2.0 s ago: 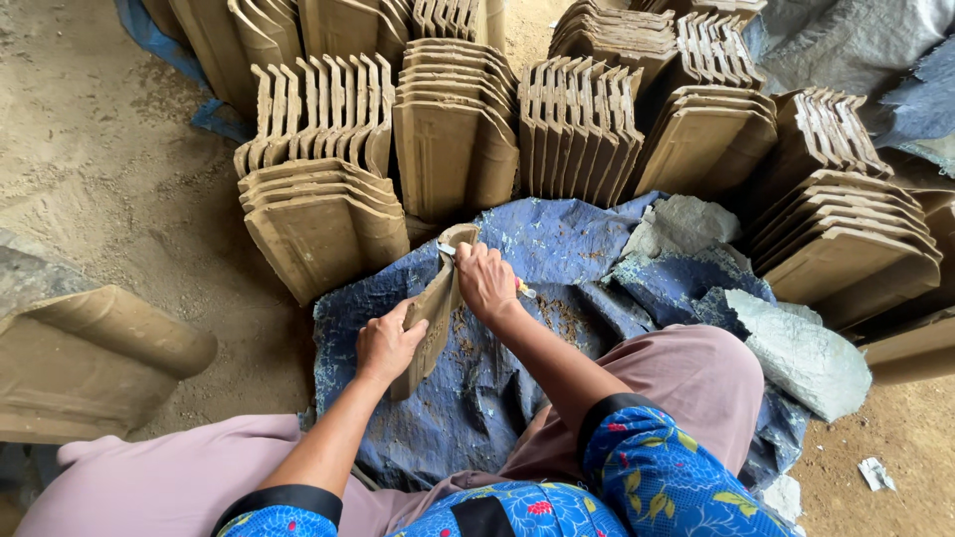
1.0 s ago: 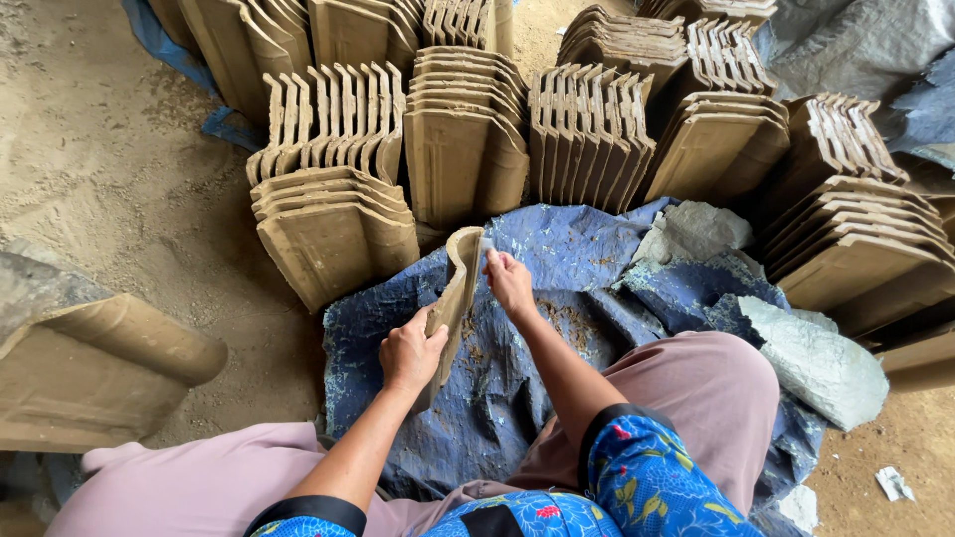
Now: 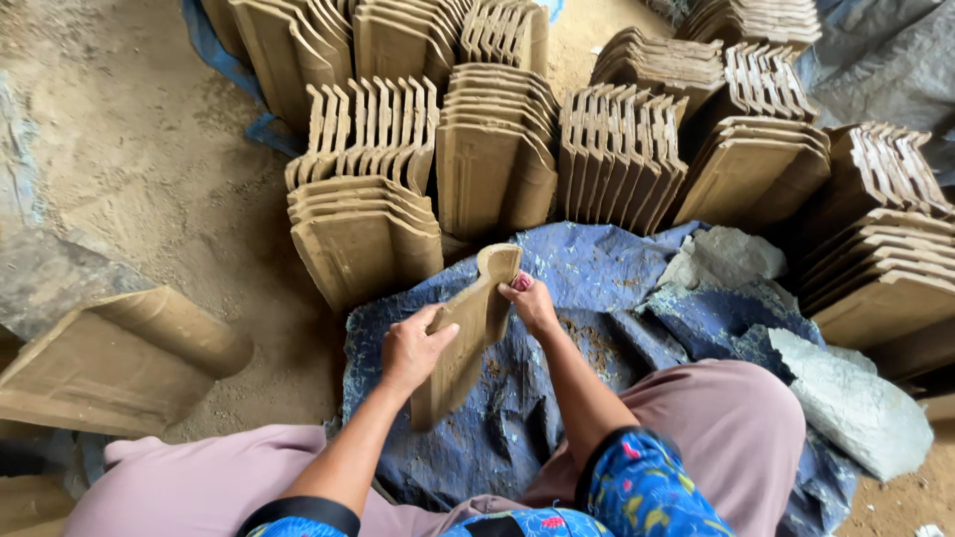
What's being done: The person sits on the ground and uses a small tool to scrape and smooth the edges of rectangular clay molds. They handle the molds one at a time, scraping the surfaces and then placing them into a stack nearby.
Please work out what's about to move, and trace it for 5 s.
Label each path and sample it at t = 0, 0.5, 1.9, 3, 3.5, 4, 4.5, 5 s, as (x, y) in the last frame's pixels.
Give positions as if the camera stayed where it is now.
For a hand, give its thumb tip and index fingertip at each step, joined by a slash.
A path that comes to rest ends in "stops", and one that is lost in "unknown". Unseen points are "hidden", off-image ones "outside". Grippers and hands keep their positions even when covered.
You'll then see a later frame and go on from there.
clay roof tile: (464, 331) (466, 373) (268, 367) (125, 363) stops
clay roof tile: (369, 261) (369, 261) (369, 261) (369, 261) (367, 245) (352, 258) (335, 215) (419, 346)
small scraping knife: (518, 280) (513, 306) (356, 317) (245, 326) (418, 213) (388, 238) (407, 176) (453, 279)
left hand: (458, 326)/(453, 306) (391, 332)/(380, 321) (196, 366)/(233, 332) (103, 331)/(65, 288) (319, 241)/(304, 223) (322, 260)/(311, 249) (285, 219)/(263, 206) (392, 333)/(373, 324)
right hand: (489, 281)/(499, 287) (506, 334)/(510, 333) (340, 324)/(342, 340) (234, 336)/(239, 341) (411, 225)/(420, 219) (395, 247)/(407, 248) (419, 188)/(431, 198) (462, 286)/(472, 293)

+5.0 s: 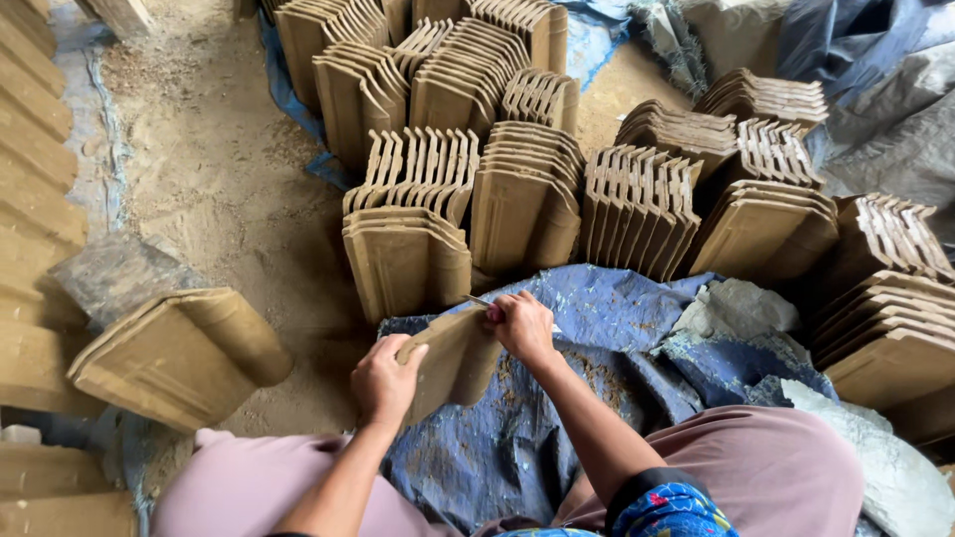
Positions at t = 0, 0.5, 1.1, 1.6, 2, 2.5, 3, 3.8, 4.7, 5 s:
clay roof tile: (448, 361) (459, 370) (466, 371) (472, 372) (489, 364) (476, 370) (464, 370) (468, 356) (473, 371) (467, 367)
small scraping knife: (483, 304) (482, 315) (481, 327) (492, 315) (556, 314) (503, 321) (471, 342) (440, 361) (498, 302) (520, 321)
left hand: (425, 347)/(409, 338) (447, 359)/(436, 334) (451, 366)/(444, 338) (461, 372)/(454, 342) (474, 379)/(466, 350) (464, 365)/(456, 338) (451, 359)/(444, 334) (435, 356)/(432, 334) (460, 358)/(450, 334) (442, 354)/(437, 328)
right hand: (491, 312)/(499, 318) (471, 358)/(480, 359) (499, 356)/(497, 354) (513, 338)/(509, 337) (552, 334)/(552, 335) (502, 327)/(497, 350) (468, 345)/(468, 378) (439, 368)/(455, 397) (520, 324)/(517, 323) (521, 343)/(525, 344)

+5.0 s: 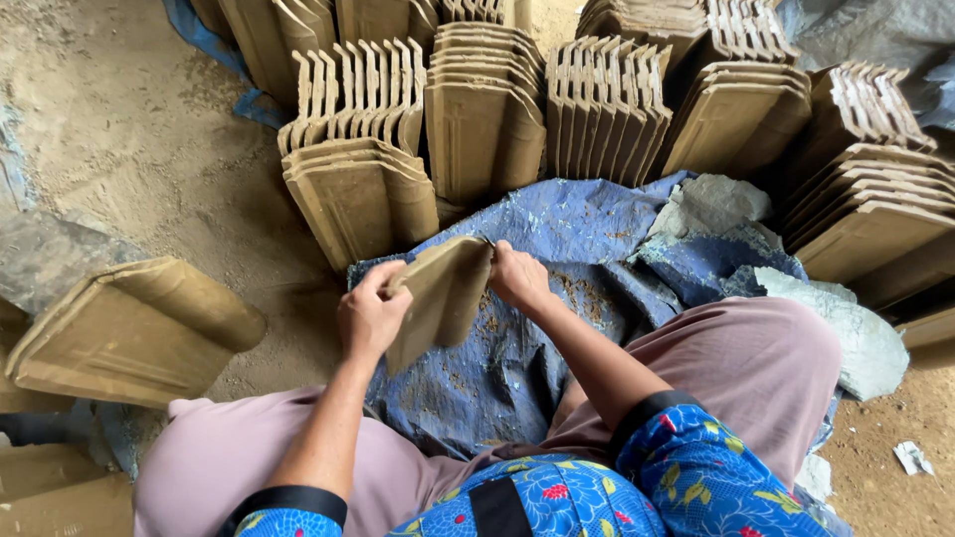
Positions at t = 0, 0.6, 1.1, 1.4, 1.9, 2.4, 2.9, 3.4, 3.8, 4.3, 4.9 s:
clay roof tile: (439, 298) (411, 316) (416, 314) (416, 310) (415, 313) (412, 316) (413, 319) (392, 311) stops
small scraping knife: (488, 243) (463, 298) (466, 293) (467, 288) (488, 272) (444, 304) (467, 296) (452, 297) (463, 303) (449, 297) (487, 317)
left hand: (409, 289)/(400, 263) (441, 311)/(426, 292) (446, 308)/(424, 293) (445, 304)/(424, 290) (445, 307)/(424, 290) (444, 302)/(421, 292) (411, 307)/(409, 293) (366, 302)/(388, 295) (357, 302)/(372, 293) (390, 303)/(350, 286) (381, 310)/(343, 290)
right hand: (492, 266)/(496, 266) (476, 328)/(470, 321) (480, 313)/(475, 308) (479, 303)/(475, 302) (487, 296)/(492, 301) (453, 311)/(449, 336) (482, 317)/(477, 314) (459, 312)/(461, 317) (471, 324)/(471, 320) (458, 319)/(454, 314) (498, 332)/(497, 334)

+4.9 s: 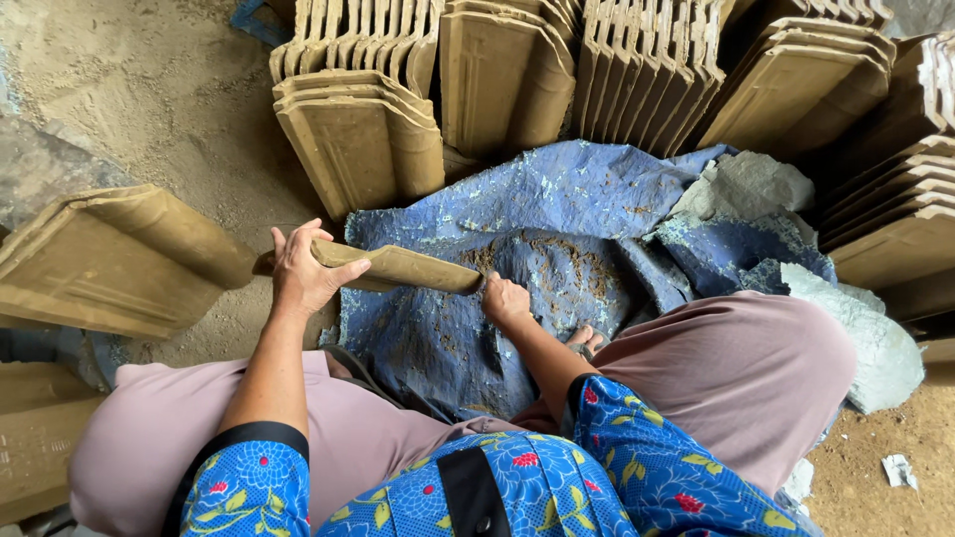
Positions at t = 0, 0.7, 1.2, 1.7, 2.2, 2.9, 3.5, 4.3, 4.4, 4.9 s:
clay roof tile: (379, 268) (367, 269) (378, 271) (375, 297) (417, 298) (436, 269) (443, 268) (432, 267) stops
small scraping knife: (485, 279) (443, 270) (489, 273) (448, 301) (476, 239) (476, 240) (512, 232) (478, 244) (476, 247) (445, 251)
left hand: (368, 265)/(330, 239) (374, 273)/(335, 243) (384, 272)/(341, 243) (319, 242)/(301, 276) (398, 296)/(396, 270) (392, 295)/(407, 272) stops
right hand: (494, 296)/(493, 297) (454, 282)/(458, 287) (481, 279)/(492, 284) (437, 352)/(448, 319) (466, 258)/(478, 263) (489, 267)/(484, 265) (521, 248)/(522, 254) (477, 238)/(468, 265) (471, 238)/(462, 266) (444, 248)/(435, 278)

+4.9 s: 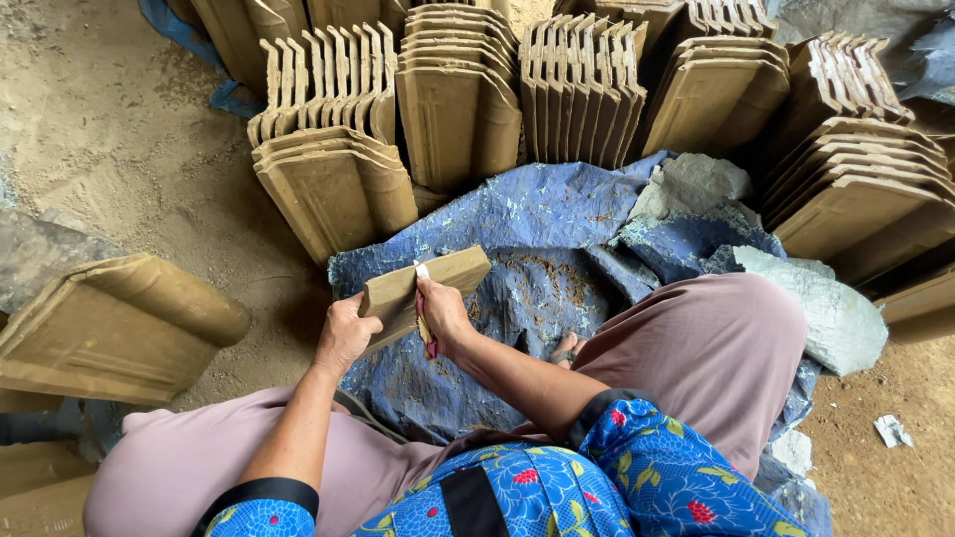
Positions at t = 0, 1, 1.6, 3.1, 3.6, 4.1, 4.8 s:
clay roof tile: (409, 295) (404, 307) (396, 299) (390, 315) (442, 293) (447, 291) (456, 289)
small scraping knife: (422, 279) (445, 272) (474, 260) (440, 246) (406, 283) (433, 285) (472, 237)
left hand: (377, 327)/(386, 306) (369, 294)/(362, 294) (349, 286)/(342, 290) (335, 329)/(329, 333) (413, 311)/(410, 290) (434, 295)/(426, 277) (442, 300)/(442, 272)
right hand: (421, 277)/(416, 304) (456, 283)/(454, 285) (477, 277)/(474, 281) (438, 272)/(439, 268) (410, 284)/(414, 276) (459, 298)/(459, 298) (496, 253)/(493, 250)

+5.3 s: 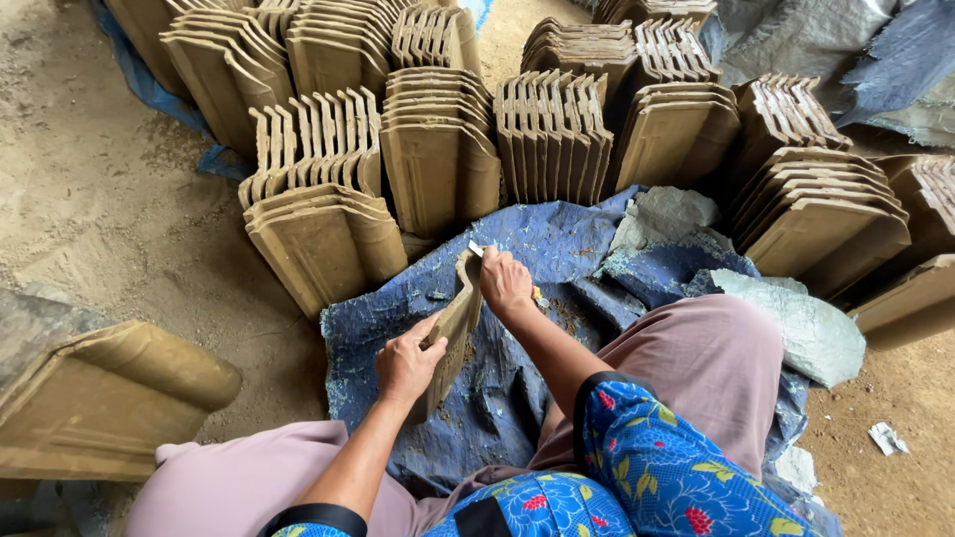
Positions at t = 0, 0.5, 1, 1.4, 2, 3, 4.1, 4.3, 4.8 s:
clay roof tile: (452, 331) (453, 330) (451, 329) (450, 331) (451, 334) (446, 333) (442, 347) (434, 357) (417, 353)
small scraping knife: (476, 249) (482, 243) (486, 257) (481, 258) (467, 287) (462, 265) (492, 300) (491, 286) hidden
left hand: (441, 344)/(438, 316) (449, 342)/(445, 314) (434, 323)/(438, 312) (430, 325)/(435, 315) (433, 327)/(437, 319) (427, 325)/(430, 318) (425, 351)/(420, 332) (383, 319)/(364, 305) (361, 352)/(356, 342)
right hand: (496, 268)/(492, 268) (495, 259)/(493, 263) (483, 253)/(484, 280) (472, 258)/(480, 280) (464, 287)/(477, 314) (487, 273)/(486, 271) (479, 306)/(476, 304) (472, 302)/(480, 301) (476, 340)/(488, 346)

